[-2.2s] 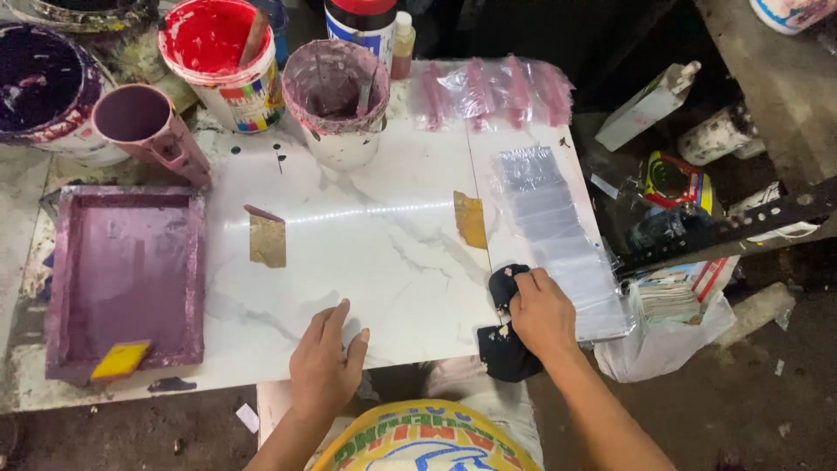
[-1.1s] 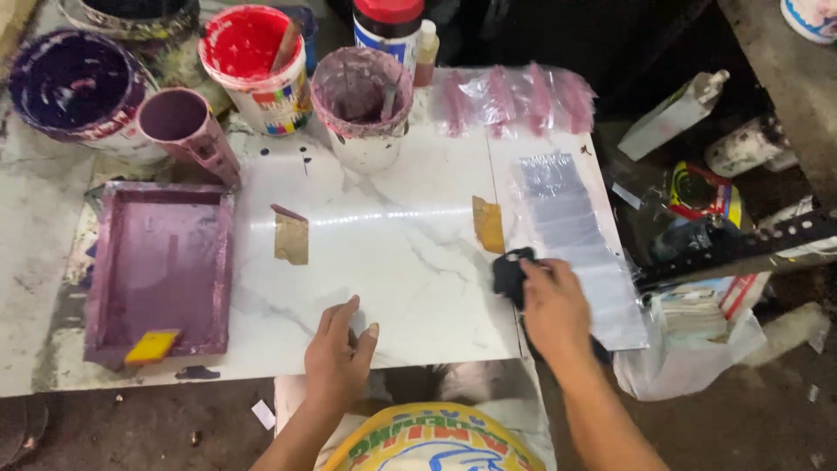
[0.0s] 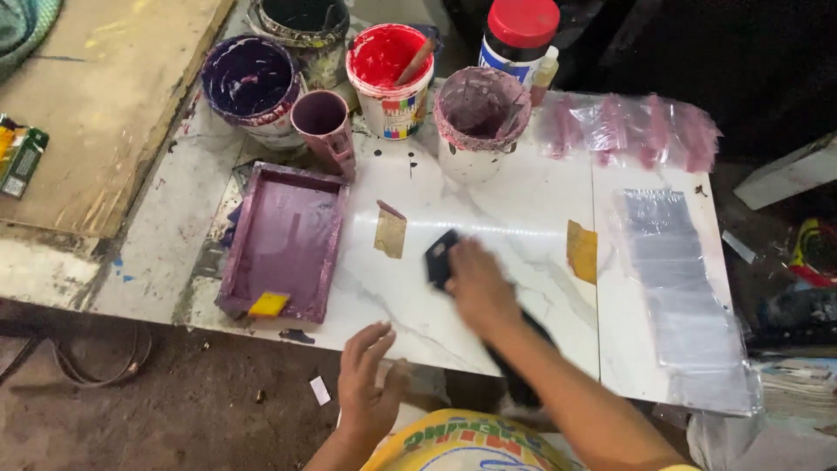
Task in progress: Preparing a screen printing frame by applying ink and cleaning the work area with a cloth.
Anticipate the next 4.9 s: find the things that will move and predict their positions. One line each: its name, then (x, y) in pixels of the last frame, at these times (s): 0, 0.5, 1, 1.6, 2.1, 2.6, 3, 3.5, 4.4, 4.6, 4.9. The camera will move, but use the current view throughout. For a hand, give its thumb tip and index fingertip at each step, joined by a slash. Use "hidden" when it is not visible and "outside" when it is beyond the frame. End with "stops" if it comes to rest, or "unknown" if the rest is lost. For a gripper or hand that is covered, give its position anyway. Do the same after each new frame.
black patterned cloth: (468, 290) (393, 364) (493, 320) (448, 308) (407, 182) (410, 173) (398, 160) (401, 160) (408, 172) (408, 172) (405, 164)
left hand: (401, 364)/(395, 339) (376, 391)/(349, 353) (442, 338)/(480, 345) (421, 277)/(431, 276) (382, 161)/(386, 161) (415, 177)/(387, 150) (399, 173)/(404, 155) (423, 181)/(406, 145) (473, 302)/(466, 272) (462, 252)/(454, 225) (439, 209)/(427, 184)
right hand: (452, 290)/(453, 255) (413, 356)/(398, 352) (515, 316)/(519, 296) (525, 364)/(515, 342) (538, 343)/(543, 319) (535, 346)/(543, 321) (537, 344)/(545, 320) (541, 342)/(549, 320) (668, 366)/(674, 349) (727, 370)/(734, 352) (751, 365)/(754, 356)

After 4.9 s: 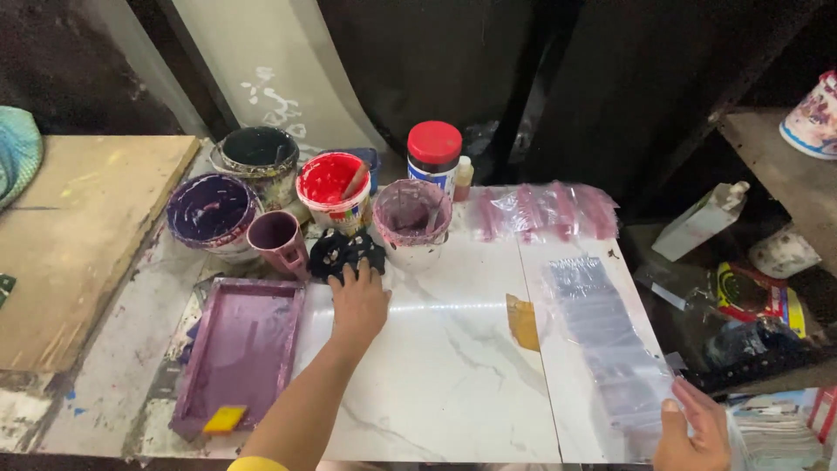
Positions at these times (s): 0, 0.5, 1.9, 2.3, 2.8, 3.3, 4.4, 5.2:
single clear plastic bag: hidden hidden hidden hidden hidden (624, 373) (628, 394) (588, 383)
left hand: (386, 291)/(372, 270) (376, 288)/(376, 275) outside (451, 359)/(458, 355) (546, 372)/(549, 356) (591, 357)/(585, 351) (605, 376)/(614, 360) (556, 330)/(552, 316)
right hand: (669, 395)/(672, 386) (671, 397)/(671, 381) (690, 403)/(687, 385) (643, 387)/(672, 376) (634, 387)/(651, 381) (673, 380)/(667, 379) (670, 413)/(713, 387) (601, 470)/(587, 455)

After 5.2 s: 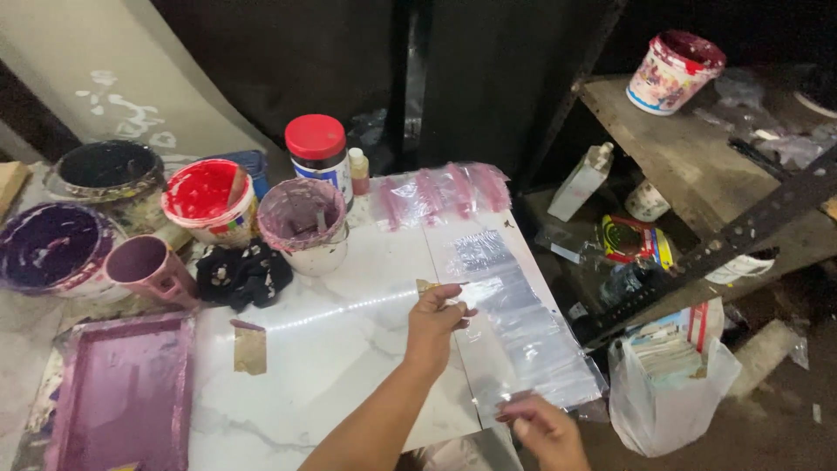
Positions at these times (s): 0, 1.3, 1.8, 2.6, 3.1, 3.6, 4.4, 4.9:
single clear plastic bag: (497, 347) (438, 360) (399, 355) (351, 349) (354, 350) (348, 345) stops
left hand: (463, 304)/(458, 291) (420, 432)/(419, 422) (332, 381)/(327, 381) (272, 349)/(262, 330) (280, 381)/(263, 387) (246, 381)/(254, 380) (263, 371)/(257, 382) (261, 382)/(257, 399)
right hand: (517, 424)/(505, 412) (450, 276)/(462, 246) (466, 297)/(474, 273) (430, 343)/(435, 317) (433, 345)/(436, 321) (423, 347)/(425, 323) (427, 341)/(440, 311) (429, 342)/(438, 314)

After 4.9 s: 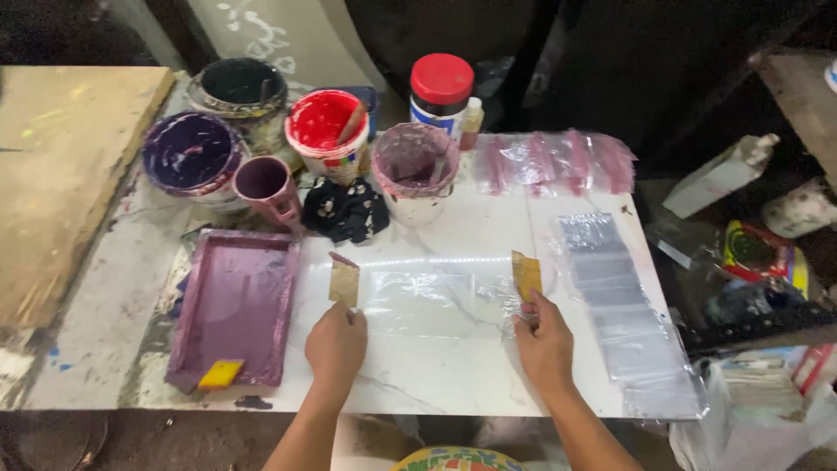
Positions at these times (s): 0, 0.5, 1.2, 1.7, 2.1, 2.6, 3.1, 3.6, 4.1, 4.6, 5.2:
left hand: (352, 318)/(347, 333) (355, 315)/(352, 334) (346, 317)/(351, 335) (344, 316)/(349, 335) (344, 315)/(349, 334) (347, 316)/(350, 329) (423, 341)/(412, 305) (455, 344)/(441, 302) (453, 344)/(438, 299) (451, 338)/(428, 295) (451, 336)/(427, 296)
right hand: (519, 319)/(532, 292) (517, 319)/(530, 293) (518, 317)/(527, 292) (522, 317)/(527, 291) (520, 316)/(526, 291) (516, 313)/(525, 292) (505, 321)/(509, 302) (469, 338)/(471, 308) (481, 330)/(490, 304) (481, 325)/(490, 293) (472, 318)/(483, 285)

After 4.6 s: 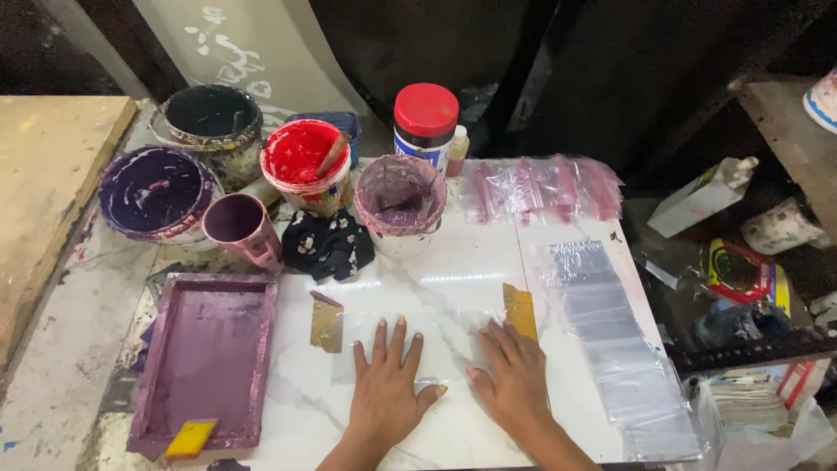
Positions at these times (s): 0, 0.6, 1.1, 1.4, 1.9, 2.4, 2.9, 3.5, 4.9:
left hand: (443, 384)/(417, 337) (443, 383)/(416, 338) (443, 384)/(415, 332) (379, 364)/(355, 333) (388, 373)/(362, 340) (393, 375)/(368, 338) (396, 383)/(380, 345) (480, 391)/(466, 343) (462, 377)/(448, 336)
right hand: (474, 368)/(482, 333) (464, 361)/(475, 323) (480, 361)/(494, 326) (488, 359)/(498, 326) (486, 361)/(496, 332) (494, 382)/(502, 348) (488, 381)/(495, 354) (490, 381)/(494, 355) (506, 330)/(507, 308)

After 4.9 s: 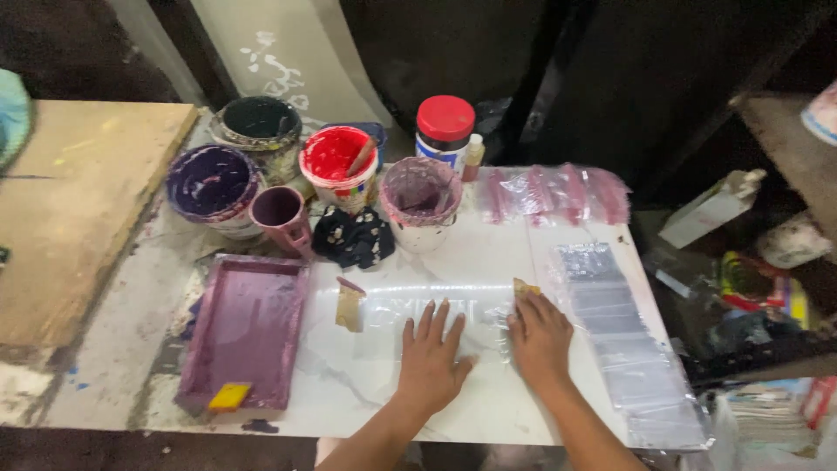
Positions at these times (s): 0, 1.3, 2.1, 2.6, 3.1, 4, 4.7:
left hand: (473, 356)/(460, 318) (358, 328)/(349, 337) (342, 330)/(348, 343) (344, 331)/(347, 342) (343, 331)/(347, 342) (456, 365)/(450, 336) (345, 329)/(338, 343)
right hand: (515, 318)/(517, 299) (486, 353)/(501, 318) (488, 352)/(501, 320) (488, 352)/(502, 319) (488, 351)/(502, 318) (479, 377)/(483, 347) (477, 365)/(487, 328)

